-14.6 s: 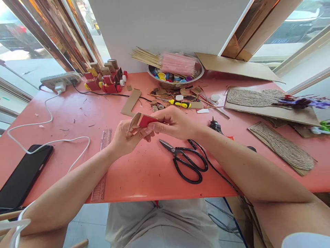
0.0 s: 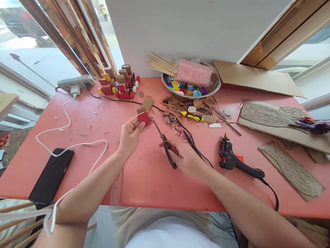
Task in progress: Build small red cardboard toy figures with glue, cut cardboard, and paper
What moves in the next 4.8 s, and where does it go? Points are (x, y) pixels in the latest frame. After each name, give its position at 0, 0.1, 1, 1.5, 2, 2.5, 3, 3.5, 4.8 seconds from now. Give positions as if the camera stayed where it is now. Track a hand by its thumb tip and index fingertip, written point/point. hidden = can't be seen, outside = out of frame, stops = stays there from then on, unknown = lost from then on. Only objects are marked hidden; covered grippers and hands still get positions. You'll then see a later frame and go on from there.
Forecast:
folded red and brown cardboard piece: (144, 116) (143, 116) (145, 117) (144, 118) (143, 116) (142, 115) (136, 112) (141, 114) (140, 115)
black scissors: (166, 143) (165, 145) (165, 147) (167, 146) (166, 147) (163, 147) (162, 154) stops
yellow and black screwdriver: (187, 114) (187, 114) (187, 114) (187, 114) (187, 114) (187, 114) (187, 114) (186, 112) (164, 145)
left hand: (149, 120)/(150, 116) (149, 120)/(149, 116) (150, 121)/(153, 119) (149, 122)/(153, 120) (146, 123)/(153, 119) (142, 118)/(146, 117) (138, 113)/(141, 114) (141, 115)/(146, 112) (146, 121)/(151, 114)
right hand: (158, 148)/(164, 154) (159, 149)/(166, 157) (158, 149)/(165, 159) (159, 147)/(154, 158) (159, 147)/(154, 160) (158, 151)/(160, 159) (165, 143)/(167, 145) (189, 110)/(185, 110) (161, 139)/(156, 150)

